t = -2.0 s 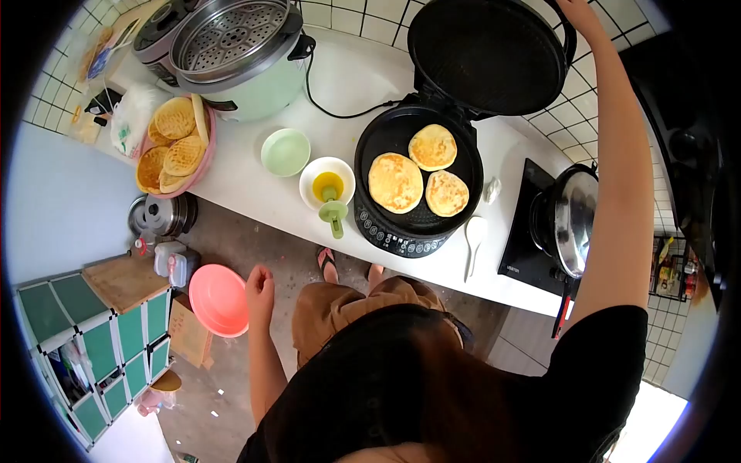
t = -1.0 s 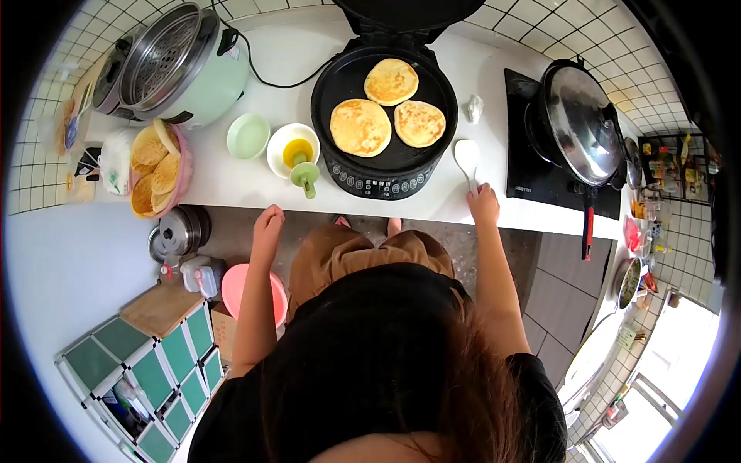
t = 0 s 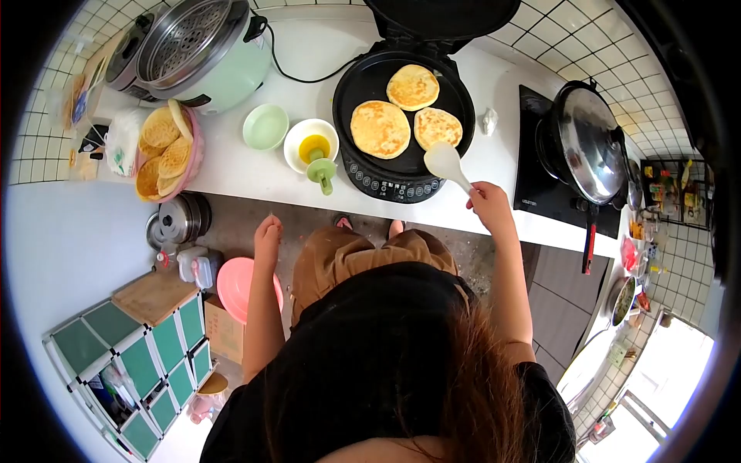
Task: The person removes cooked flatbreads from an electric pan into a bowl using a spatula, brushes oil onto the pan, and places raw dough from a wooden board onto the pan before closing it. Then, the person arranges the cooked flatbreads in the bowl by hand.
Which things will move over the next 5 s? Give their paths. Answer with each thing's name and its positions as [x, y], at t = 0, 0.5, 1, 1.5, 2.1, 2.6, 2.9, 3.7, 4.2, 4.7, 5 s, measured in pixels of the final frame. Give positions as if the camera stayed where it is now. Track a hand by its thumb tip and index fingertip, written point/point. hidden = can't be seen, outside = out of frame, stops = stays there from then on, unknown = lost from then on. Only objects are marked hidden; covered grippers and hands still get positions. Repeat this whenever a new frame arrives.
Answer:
white plastic spatula: [447, 166] [402, 146] [391, 129] [404, 115] [465, 124] [454, 157] [479, 137] [460, 143] [474, 158] [462, 115] [456, 100]
large round flatbread: [380, 128] [369, 120] [373, 99] [372, 126] stops
small round flatbread: [438, 127] [438, 127] [438, 127] [438, 127] [433, 135] [428, 148] [456, 118] [422, 148] [444, 136] [429, 131] [429, 131]
left hand: [276, 227]/[277, 231] [270, 239]/[272, 243] [266, 243]/[265, 246] [261, 242]/[262, 244] [262, 249]/[264, 251] [267, 247]/[268, 250] [268, 247]/[269, 249] [268, 247]/[268, 249] [263, 253]/[263, 254] [263, 248]/[263, 250] [260, 251]/[264, 257]
right hand: [473, 191]/[469, 191] [423, 164]/[421, 172] [404, 138]/[398, 143] [439, 150]/[437, 135] [497, 128]/[494, 129] [466, 160]/[461, 162] [486, 151]/[484, 140] [493, 153]/[487, 153] [484, 164]/[476, 162] [486, 149]/[485, 140] [483, 114]/[481, 121]

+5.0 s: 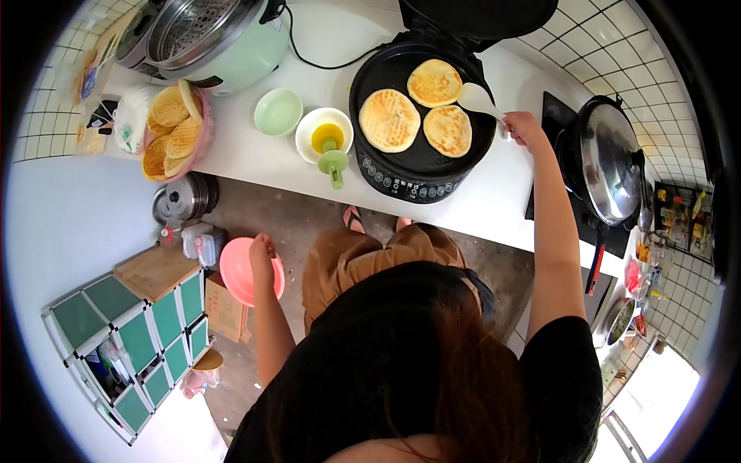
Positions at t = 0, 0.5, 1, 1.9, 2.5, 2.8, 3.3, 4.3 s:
white plastic spatula: [479, 102] [433, 75] [440, 91] [475, 84] [488, 106] [454, 94] [458, 88] [247, 157]
medium round flatbread: [434, 83] [402, 56] [409, 68] [453, 59] [426, 95] [418, 86] [427, 61] [237, 135]
left hand: [265, 240]/[268, 247] [264, 249]/[266, 254] [269, 238]/[271, 244] [262, 250]/[264, 254] [262, 245]/[263, 250] [264, 250]/[265, 253] [263, 256]/[264, 260] [219, 252]/[222, 255]
right hand: [505, 119]/[503, 126] [463, 98]/[457, 96] [462, 106]/[460, 111] [482, 101]/[483, 90] [510, 123]/[506, 126] [473, 101]/[469, 105] [471, 99]/[466, 96] [260, 160]/[261, 160]

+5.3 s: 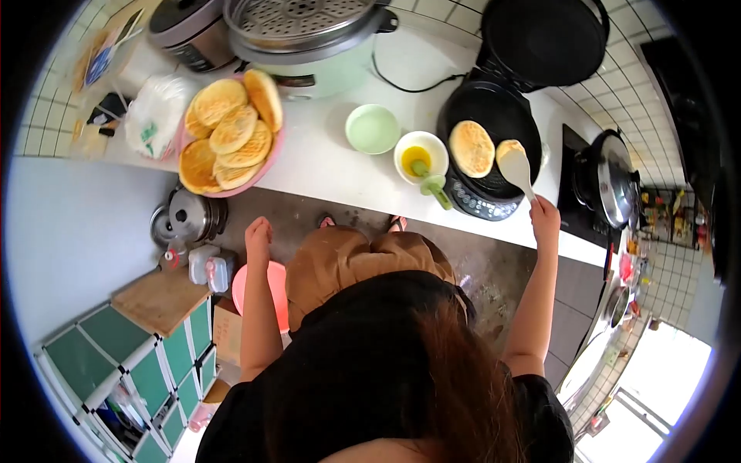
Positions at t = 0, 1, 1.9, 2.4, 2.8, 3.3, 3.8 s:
white plastic spatula: [518, 172] [504, 145] [292, 144] [433, 149] [551, 167] [511, 165] [480, 151]
large round flatbread: [471, 148] [470, 144] [259, 128] [223, 131] stops
small round flatbread: [509, 149] [509, 149] [509, 149] [509, 149] [509, 149] [474, 164] [469, 126]
left hand: [266, 227]/[268, 231] [303, 259]/[304, 263] [247, 267]/[248, 272] [246, 246]/[248, 253] [284, 217]/[283, 224] [304, 216]/[304, 229] [281, 237]/[282, 248]
right hand: [533, 200]/[531, 197] [515, 146]/[508, 147] [305, 143]/[313, 148] [464, 182]/[461, 177] [565, 185]/[566, 183] [536, 176]/[532, 177] [504, 164]/[498, 162]

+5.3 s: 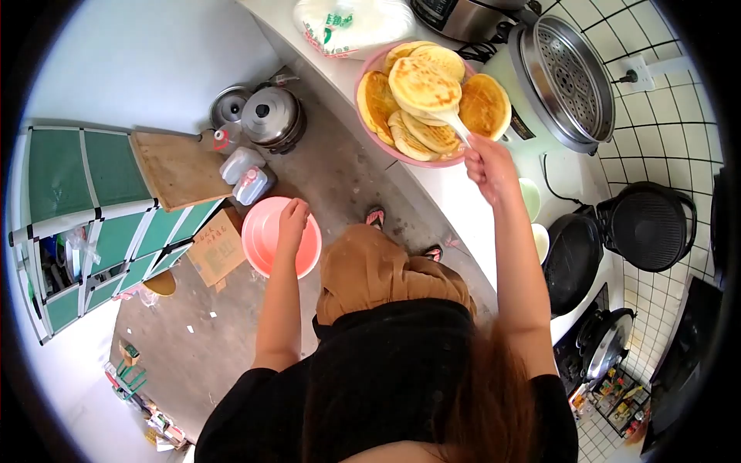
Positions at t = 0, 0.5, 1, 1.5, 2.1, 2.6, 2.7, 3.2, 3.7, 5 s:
white plastic spatula: [453, 120] [423, 55] [458, 100] [473, 130] [482, 165] [476, 176] [471, 172] [472, 148] [485, 202] [491, 214]
small round flatbread: [424, 84] [394, 80] stops
large golden-brown flatbread: [374, 104] [374, 104] [373, 101] [372, 91] [427, 82] [443, 97] [443, 97] [443, 97] [443, 97] [380, 89]
left hand: [304, 204]/[307, 210] [315, 173]/[314, 175] [376, 118]/[363, 122] [384, 103]/[366, 106] [437, 57]/[419, 54] [402, 112]/[385, 107] [393, 132]/[380, 131] [390, 134]/[381, 133] [427, 129]/[434, 111] [400, 60]/[374, 65]
right hand: [473, 137]/[466, 142] [457, 51]/[454, 60] [491, 130]/[482, 132] [502, 169]/[492, 168] [504, 205]/[493, 204] [498, 214]/[488, 212] [493, 207]/[484, 207] [494, 172]/[491, 178] [499, 245]/[492, 240] [503, 255]/[495, 248]

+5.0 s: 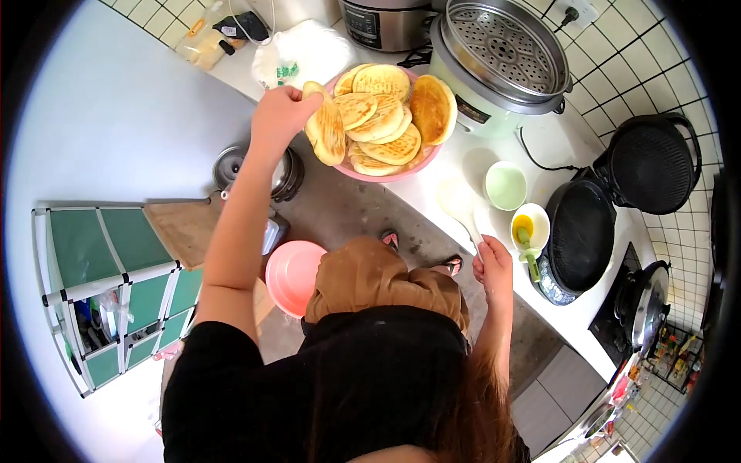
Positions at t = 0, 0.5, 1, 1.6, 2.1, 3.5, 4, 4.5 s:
white plastic spatula: [460, 206] [447, 198] [446, 195] [441, 196] [471, 217] [542, 264] [584, 326] [591, 335]
large golden-brown flatbread: [324, 124] [318, 140] [320, 132] stops
left hand: [317, 96]/[302, 107] [293, 119]/[291, 130] [285, 129]/[282, 136] [389, 166]/[386, 156] [412, 152]/[408, 142] [448, 214]/[448, 213] [508, 250]/[503, 249] [538, 289]/[533, 289]
right hand: [482, 243]/[474, 239] [472, 234]/[464, 230] [473, 232]/[465, 229] [468, 234]/[462, 230] [488, 258]/[482, 251] [537, 305]/[533, 298] [564, 352]/[559, 352] [576, 352]/[575, 344]

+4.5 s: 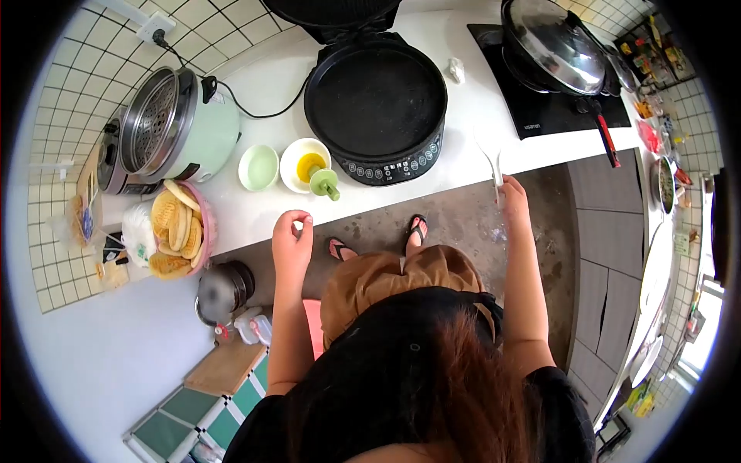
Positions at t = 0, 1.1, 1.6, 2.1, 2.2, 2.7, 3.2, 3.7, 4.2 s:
white plastic spatula: [491, 153] [476, 124] stops
white oil bowl: [306, 164] [306, 164] [306, 166] [297, 181] [296, 183] [313, 131] [348, 82] [362, 65] [352, 57]
green oil brush: [323, 182] [323, 182] [322, 181] [320, 191] [320, 190] [366, 150] [427, 135] stops
left hand: [307, 217]/[307, 221] [288, 196]/[293, 195] [292, 179]/[295, 173] [287, 196]/[288, 185] [283, 199]/[285, 186] [290, 144]/[290, 139] [331, 90]/[320, 89] [354, 71]/[335, 65] [337, 58]/[325, 64]
right hand: [503, 185]/[494, 178] [378, 173]/[381, 173] [322, 188]/[332, 191] [326, 193]/[329, 202] [328, 191]/[331, 200] [382, 157]/[376, 155] [443, 148]/[434, 143] stops

